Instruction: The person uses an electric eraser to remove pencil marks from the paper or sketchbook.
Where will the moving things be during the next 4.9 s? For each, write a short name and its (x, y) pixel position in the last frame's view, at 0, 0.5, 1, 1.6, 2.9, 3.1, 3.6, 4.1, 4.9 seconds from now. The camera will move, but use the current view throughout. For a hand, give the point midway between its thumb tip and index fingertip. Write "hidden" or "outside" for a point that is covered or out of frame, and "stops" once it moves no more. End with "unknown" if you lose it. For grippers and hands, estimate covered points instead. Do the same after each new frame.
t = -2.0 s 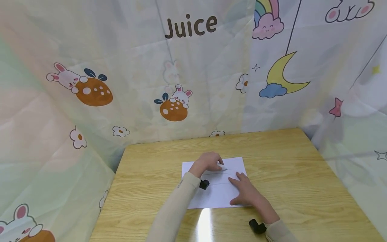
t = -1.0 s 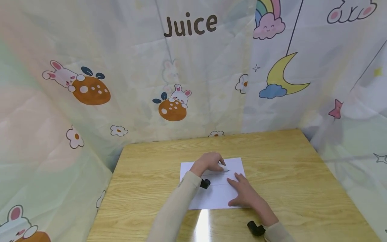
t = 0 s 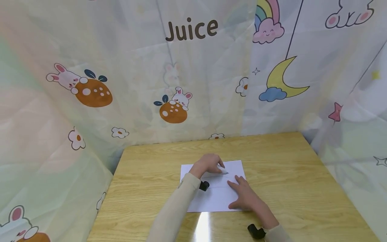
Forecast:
white electric eraser: (221, 169) (223, 169) (224, 169) (222, 169) (197, 172) (192, 174) stops
left hand: (225, 172) (226, 172) (225, 171) (225, 171) (200, 175) (195, 176) stops

